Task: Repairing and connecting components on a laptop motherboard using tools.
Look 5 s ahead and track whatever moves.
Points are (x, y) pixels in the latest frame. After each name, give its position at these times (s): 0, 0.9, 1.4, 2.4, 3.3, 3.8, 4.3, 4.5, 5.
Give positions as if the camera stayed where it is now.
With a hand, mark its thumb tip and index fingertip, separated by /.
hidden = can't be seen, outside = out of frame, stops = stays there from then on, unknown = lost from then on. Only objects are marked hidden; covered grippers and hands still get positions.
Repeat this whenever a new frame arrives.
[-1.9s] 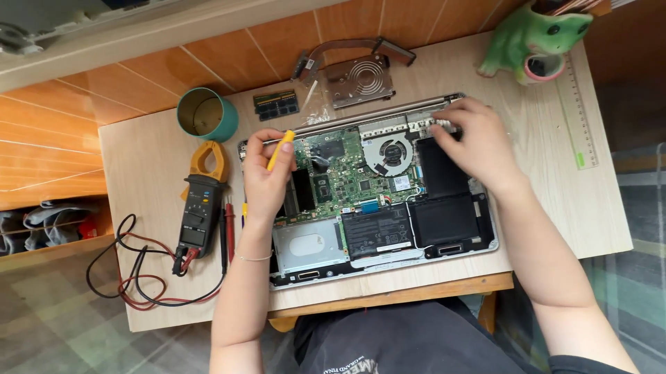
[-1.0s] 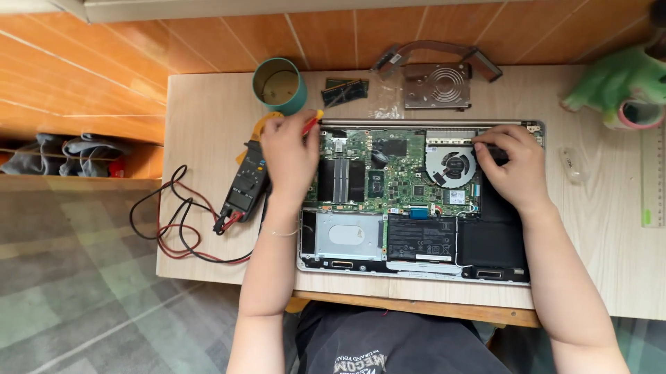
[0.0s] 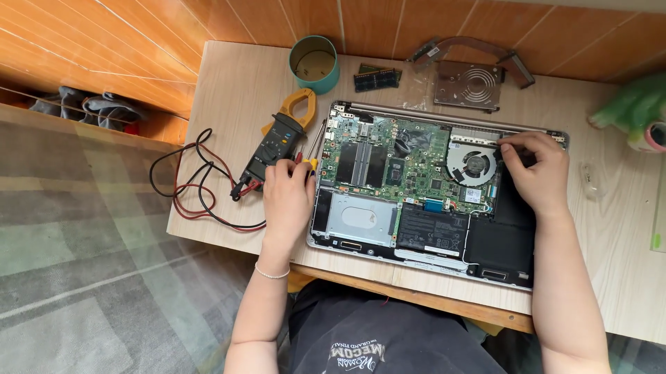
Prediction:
blue and yellow screwdriver: (313, 164) (308, 165) (387, 188) (441, 194) (418, 212) (429, 204) (406, 204) (379, 193) (441, 170)
left hand: (313, 179)/(307, 167) (312, 171)/(304, 171) (385, 196)/(392, 179) (427, 206)/(437, 189) (416, 226)/(432, 208) (421, 221)/(434, 207) (397, 218)/(412, 207) (386, 201)/(386, 167) (464, 192)/(458, 166)
right hand: (506, 146)/(504, 144) (510, 148)/(509, 142) (481, 168)/(483, 143) (511, 145)/(508, 143) (506, 149)/(508, 148) (512, 147)/(512, 137) (490, 170)/(492, 144) (492, 166)/(489, 148) (489, 168)/(487, 151)

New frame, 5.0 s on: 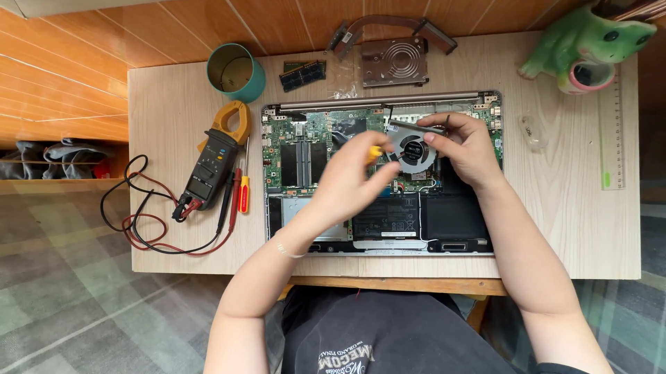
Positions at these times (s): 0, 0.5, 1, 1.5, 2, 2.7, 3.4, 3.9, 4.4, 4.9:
red and yellow screwdriver: (246, 182) (246, 182) (246, 182) (246, 182) (246, 182) (246, 182) (246, 182) (249, 183) (284, 205) (395, 239)
blue and yellow screwdriver: (375, 152) (436, 156) (321, 155) (316, 123) (314, 121) (247, 196) (261, 183) (261, 169) stops
silver laptop cooling fan: (412, 149) (405, 128) (351, 147) (351, 137) (353, 131) stops
left hand: (397, 168)/(388, 145) (431, 156)/(434, 113) (333, 148)/(320, 130) (324, 125)/(319, 115) (322, 125)/(316, 115) (252, 194)/(246, 186) (262, 196)/(256, 184) (253, 189)/(245, 177) (280, 210)/(285, 198) (394, 245)/(396, 230)
right hand: (427, 138)/(422, 122) (455, 126)/(428, 116) (437, 134)/(420, 121) (435, 133)/(426, 120) (423, 140)/(421, 131) (420, 162)/(397, 146) (430, 250)/(429, 201) (451, 260)/(455, 203) (453, 261)/(460, 211) (448, 262)/(459, 212)

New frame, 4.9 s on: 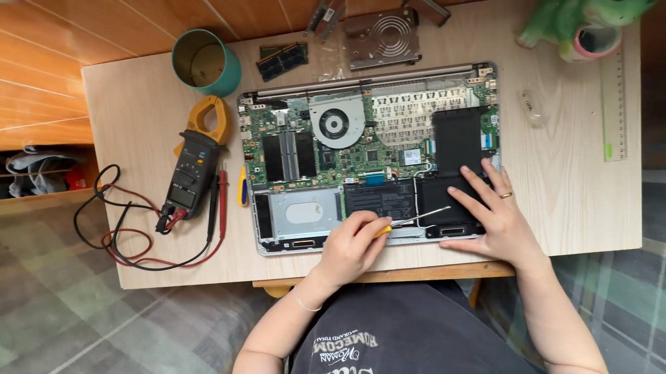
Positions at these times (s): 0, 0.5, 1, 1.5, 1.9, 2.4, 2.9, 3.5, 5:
red and yellow screwdriver: (386, 229) (364, 193) (380, 131) hidden hidden hidden hidden hidden hidden
left hand: (386, 233)/(387, 218) (362, 204)/(365, 184) (372, 151)/(380, 135) (394, 151)/(396, 139) (411, 156)/(405, 145) (465, 166)/(460, 165) (446, 146)/(440, 136) (451, 148)/(451, 142) (453, 142)/(453, 122)
right hand: (442, 243)/(450, 192) (452, 170)/(449, 157) (426, 147)/(432, 141) (425, 148)/(426, 139) (431, 150)/(432, 142) (440, 153)/(443, 140) (438, 148)/(439, 137) (434, 148)/(435, 130) (433, 139)/(435, 119)

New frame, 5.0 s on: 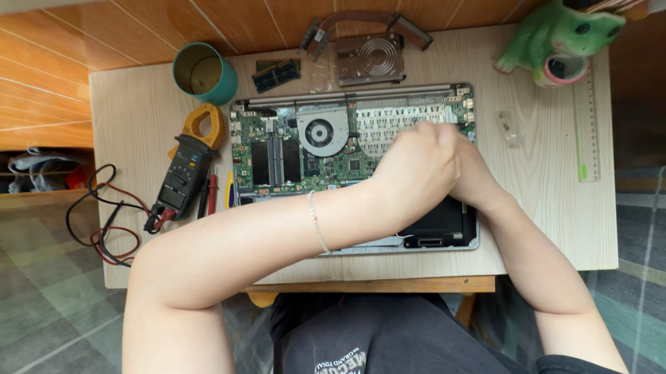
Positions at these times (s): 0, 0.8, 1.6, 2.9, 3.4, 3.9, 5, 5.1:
blue and yellow screwdriver: (230, 179) (230, 179) (230, 179) (230, 179) (230, 179) (232, 186) (369, 166) (363, 167)
left hand: (432, 164)/(433, 146) (433, 166)/(433, 156) (424, 162)/(420, 166) (285, 194)/(283, 185) (293, 189)/(288, 179) (227, 210)/(225, 200) (367, 175)/(367, 161) (362, 177)/(361, 164)
right hand: (419, 161)/(422, 143) (422, 165)/(422, 152) (421, 166)/(422, 157) (415, 171)/(409, 165) (413, 169)/(407, 165) (412, 165)/(406, 160) (420, 173)/(414, 166) (420, 173)/(415, 165)

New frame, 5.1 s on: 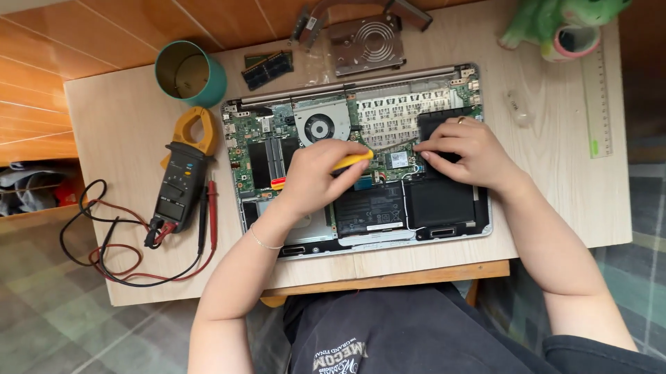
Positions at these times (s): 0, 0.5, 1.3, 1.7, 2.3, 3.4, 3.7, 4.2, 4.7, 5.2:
blue and yellow screwdriver: (366, 156) (365, 168) (372, 175) (375, 174) (365, 172) (363, 174) (363, 174) (298, 144) (203, 207) (229, 199)
left hand: (366, 167)/(364, 154) (366, 170)/(361, 167) (371, 178)/(363, 178) (374, 180)/(366, 175) (363, 176)/(358, 174) (364, 177)/(363, 176) (364, 178)/(361, 176) (311, 157)/(306, 151) (196, 227)/(191, 211) (228, 223)/(215, 204)
right hand: (425, 157)/(419, 149) (422, 162)/(418, 152) (420, 163)/(417, 155) (418, 160)/(419, 152) (424, 161)/(416, 151) (550, 97)/(549, 87) (531, 101)/(533, 96) (472, 116)/(472, 111) (422, 148)/(418, 139) (411, 162)/(405, 145)

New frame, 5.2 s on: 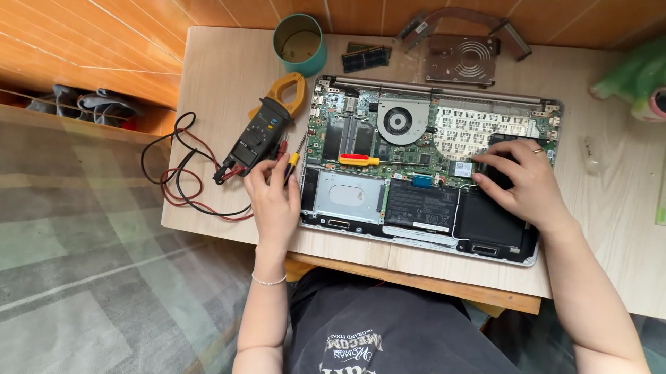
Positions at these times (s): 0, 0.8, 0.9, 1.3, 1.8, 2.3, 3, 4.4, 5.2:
red and yellow screwdriver: (373, 161) (406, 145) (426, 144) (413, 155) (404, 165) (412, 185) (423, 184) stops
left hand: (292, 177)/(288, 157) (396, 151)/(413, 134) (421, 148)/(436, 133) (416, 153)/(421, 132) (415, 159)/(410, 147) (424, 173)/(423, 165) (429, 175)/(432, 168) stops
right hand: (476, 176)/(476, 159) (470, 187)/(478, 164) (468, 187)/(477, 164) (471, 185)/(474, 166) (471, 182)/(474, 162) (492, 178)/(492, 170) (488, 180)/(488, 173) (482, 183)/(483, 175) (475, 186)/(483, 184)

